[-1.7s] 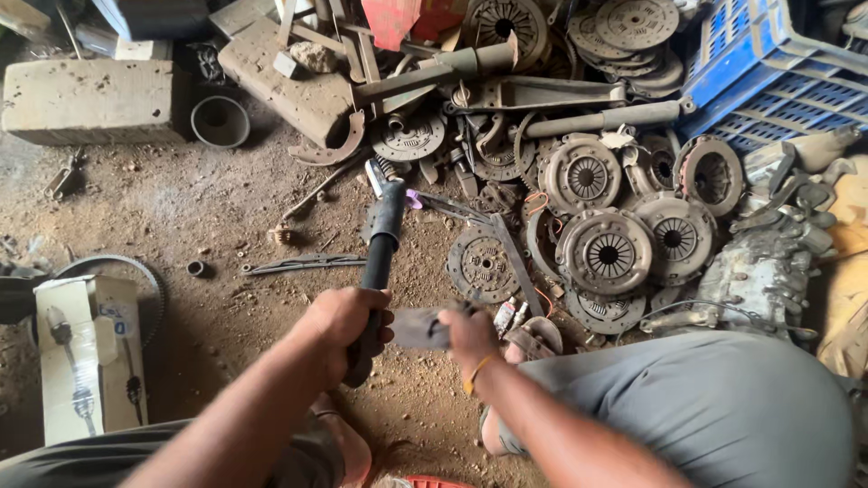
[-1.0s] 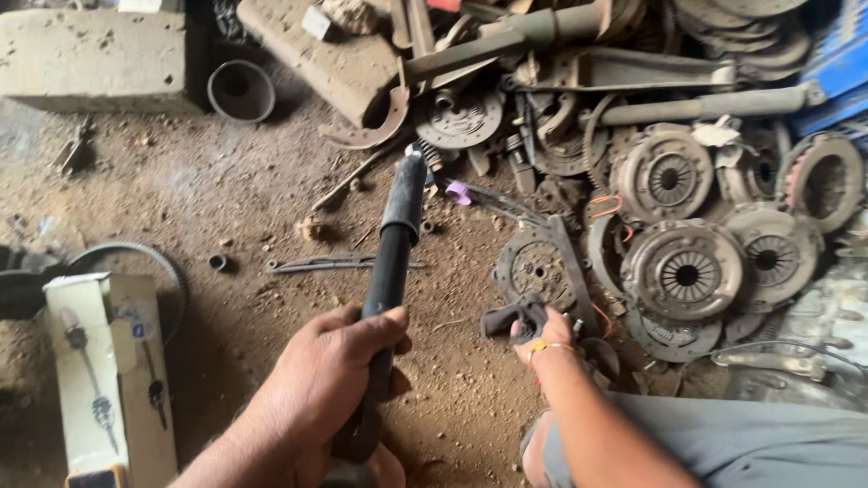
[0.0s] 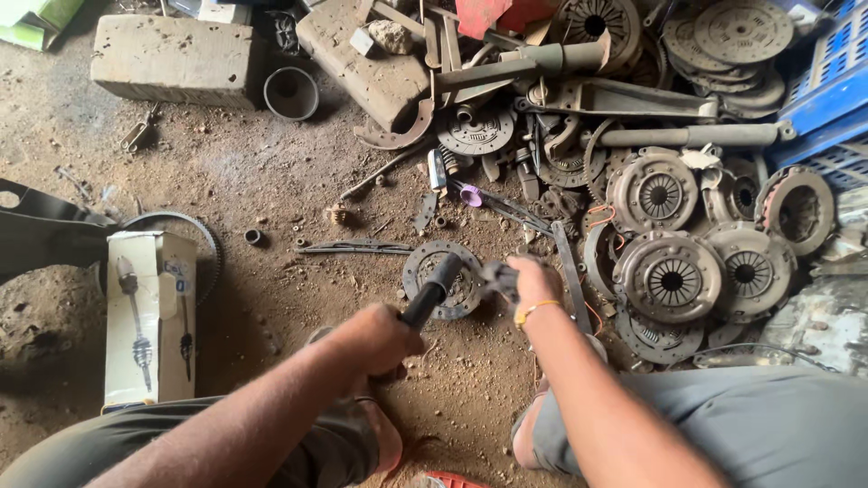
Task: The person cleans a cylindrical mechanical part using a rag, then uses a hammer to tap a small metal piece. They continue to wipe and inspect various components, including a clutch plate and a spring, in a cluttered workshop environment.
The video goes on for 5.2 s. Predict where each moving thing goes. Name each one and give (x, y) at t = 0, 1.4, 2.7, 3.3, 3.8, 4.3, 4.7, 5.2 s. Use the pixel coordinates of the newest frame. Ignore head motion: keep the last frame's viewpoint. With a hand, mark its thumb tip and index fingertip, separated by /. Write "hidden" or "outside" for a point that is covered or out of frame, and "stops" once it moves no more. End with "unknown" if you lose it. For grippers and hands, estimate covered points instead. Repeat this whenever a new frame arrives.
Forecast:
black shock absorber: (423, 304) (416, 275) hidden (435, 275) (434, 269) (427, 266) (412, 275) (407, 254)
dark grey rag: (499, 281) (420, 262) hidden hidden hidden hidden hidden (433, 244)
left hand: (425, 348)/(413, 348) (390, 291)/(387, 278) (408, 247)/(404, 215) (440, 262)/(412, 232) (401, 277)/(397, 284) (390, 280)/(388, 280) (379, 288)/(372, 296) (378, 275)/(365, 284)
right hand: (511, 258)/(513, 259) (432, 247)/(418, 261) (417, 252)/(408, 253) outside unknown

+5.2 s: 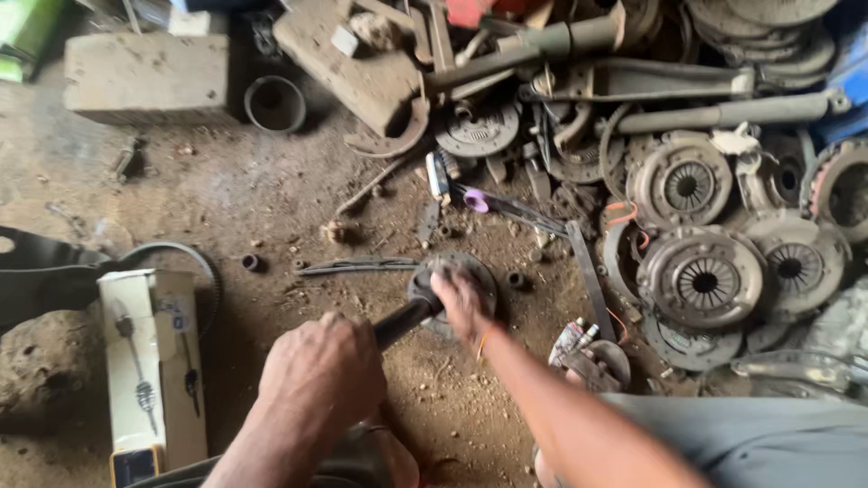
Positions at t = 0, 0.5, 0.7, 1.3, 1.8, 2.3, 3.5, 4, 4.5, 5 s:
black shock absorber: (396, 324) (394, 340) (396, 344) (397, 336) (387, 349) (397, 337) (502, 208) (388, 235) (337, 255) (393, 311)
dark grey rag: (431, 281) (393, 319) (397, 311) (438, 276) (394, 304) (432, 287) (473, 158) (383, 298) hidden hidden
left hand: (363, 355)/(350, 364) (377, 350)/(360, 382) (370, 358)/(355, 393) (365, 361)/(353, 387) (359, 369)/(350, 368) (365, 362)/(352, 379) (458, 324)/(429, 339) (401, 304)/(394, 267) (361, 232)/(337, 226) (432, 334)/(396, 325)
right hand: (435, 289)/(430, 284) (399, 305)/(393, 300) (412, 305)/(400, 308) (439, 299)/(434, 285) (407, 287)/(413, 274) (422, 287)/(419, 281) (547, 152)/(509, 141) (377, 304)/(396, 243) (350, 322)/(377, 265) (414, 334)/(431, 299)

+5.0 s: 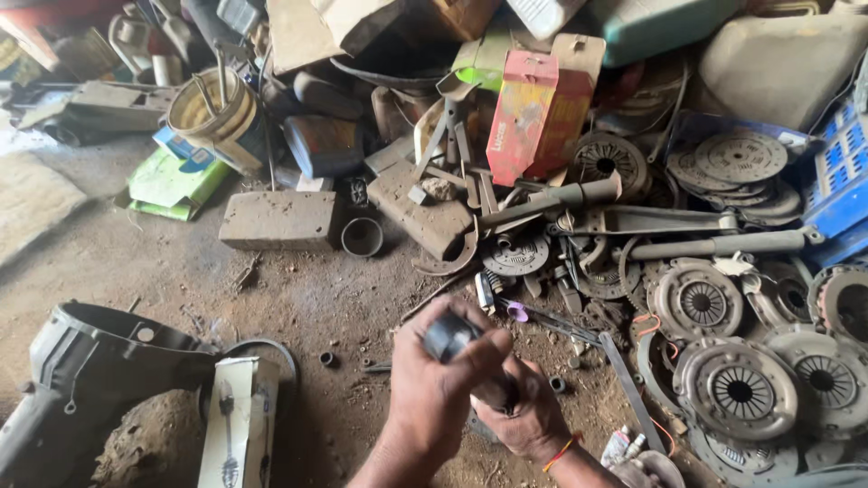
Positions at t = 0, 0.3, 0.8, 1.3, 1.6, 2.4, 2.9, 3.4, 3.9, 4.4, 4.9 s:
black shock absorber: (468, 355) (481, 371) (464, 360) (455, 350) (457, 362) (382, 253) (380, 246) (444, 292) (575, 311) (545, 335) (552, 326)
dark grey rag: hidden hidden hidden hidden hidden (470, 456) (519, 379) (563, 309) (551, 261) (561, 271) (520, 337)
left hand: (504, 339)/(484, 337) (543, 376)/(520, 364) (486, 328)/(476, 319) (459, 308)/(450, 306) (473, 336)/(463, 331) (457, 297)/(448, 317) (469, 296)/(456, 308) (475, 346)/(462, 343) (564, 426)/(550, 402) (494, 423)/(487, 402) (573, 414)/(555, 380)
right hand: (473, 393)/(487, 366) (474, 399)/(481, 372) (473, 388)/(496, 368) (458, 371)/(479, 360) (487, 387)/(503, 376) (451, 424)/(445, 401) (456, 385)/(472, 373) (609, 284)/(576, 293) (575, 286)/(576, 257) (575, 277)/(579, 273) (546, 322)/(538, 312)

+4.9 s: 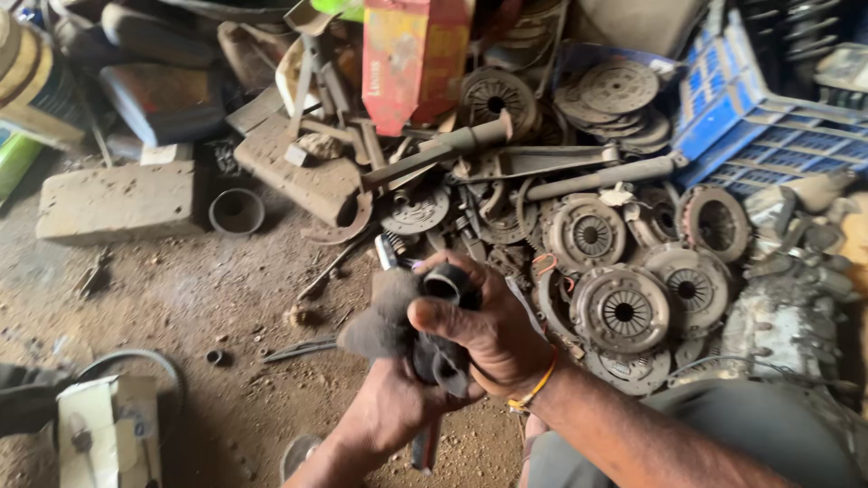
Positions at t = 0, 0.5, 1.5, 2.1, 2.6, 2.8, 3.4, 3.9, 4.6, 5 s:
black shock absorber: (441, 305) (429, 324) (383, 322) (374, 312) (371, 308) (369, 326) (367, 344) (389, 356) (394, 353) (398, 336)
dark grey rag: (400, 332) (427, 264) (404, 273) (431, 319) (445, 343) (415, 328) (394, 315) (353, 339) (449, 376) (451, 374)
left hand: (476, 389)/(458, 354) (434, 362)/(395, 312) (384, 368)/(357, 342) (364, 351)/(343, 337) (359, 340)/(339, 332) (393, 350)/(364, 335) (402, 355)/(370, 323) (424, 368)/(404, 334) (416, 364)/(410, 335) (428, 349)/(400, 320)
right hand: (424, 312)/(420, 297) (423, 275)/(443, 253) (431, 300)/(416, 266) (426, 304)/(407, 291) (427, 301)/(399, 286) (407, 349)/(379, 345) (428, 308)/(397, 301) (401, 362)/(375, 338) (403, 345)/(408, 346) (413, 318)/(398, 324)

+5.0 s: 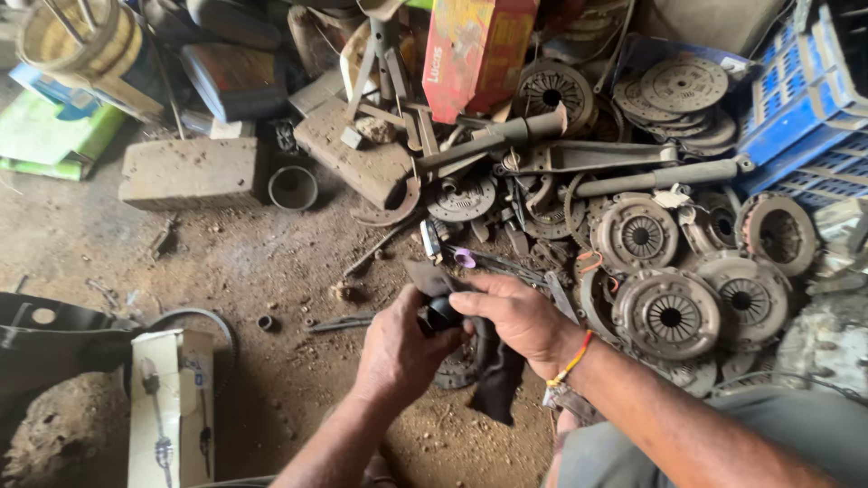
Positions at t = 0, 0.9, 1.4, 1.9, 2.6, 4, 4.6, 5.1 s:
black shock absorber: (438, 317) (433, 310) (429, 314) (417, 312) (429, 301) (436, 300) (423, 301) (426, 312)
dark grey rag: (488, 359) (469, 335) (483, 380) (439, 296) (479, 311) (422, 255) (420, 284) (425, 351)
left hand: (467, 333)/(441, 302) (440, 318)/(440, 298) (437, 323)/(436, 298) (428, 314)/(426, 295) (438, 303)/(426, 279) (429, 265)/(401, 271) (411, 265)/(385, 270) (418, 279)/(393, 274)
right hand: (455, 301)/(439, 305) (451, 340)/(430, 335) (454, 335)/(426, 324) (465, 325)/(441, 319) (478, 264)/(461, 264) (448, 288)/(422, 284) (431, 310)/(417, 280) (419, 331)/(427, 302)

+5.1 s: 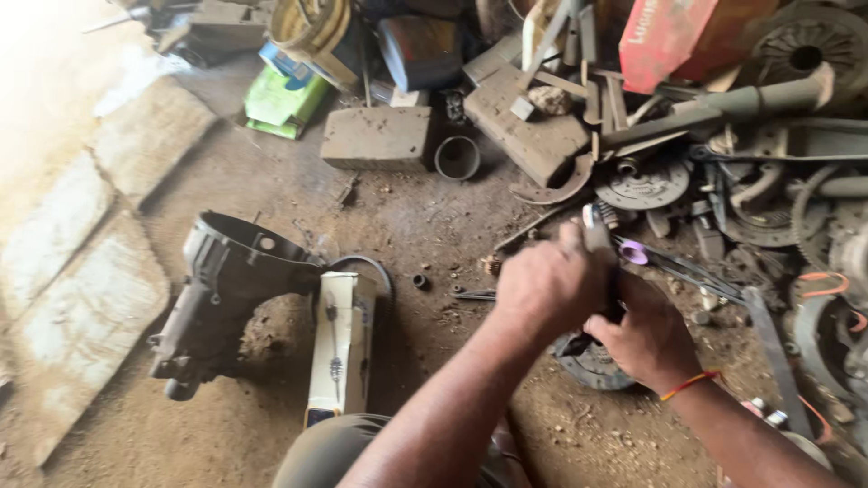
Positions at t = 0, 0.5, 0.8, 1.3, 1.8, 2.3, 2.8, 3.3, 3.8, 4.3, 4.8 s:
black shock absorber: (608, 291) hidden hidden hidden (605, 298) (600, 302) (596, 306) (609, 314) (647, 303) (680, 299) (619, 324)
dark grey rag: (590, 332) (590, 348) (590, 355) (616, 236) (579, 335) (580, 336) (581, 336) (616, 372) (646, 380) (629, 327) (597, 396)
left hand: (606, 253)/(573, 242) (627, 260)/(596, 256) (619, 259)/(585, 253) (598, 246)/(562, 243) (600, 254)/(565, 241) (578, 257)/(548, 250) (590, 276)/(553, 271) (601, 287)/(572, 271) (615, 233)/(582, 237) (630, 285)/(578, 252) (544, 164)/(557, 169)
right hand: (586, 309)/(602, 279) (591, 299)/(612, 279) (577, 320)/(595, 289) (536, 296)/(600, 248) (585, 346)/(597, 303) (550, 309)/(567, 264) (572, 339)/(574, 300) (617, 347)/(602, 318) (687, 282)/(644, 320) (666, 299)/(661, 284) (641, 376)/(594, 344)

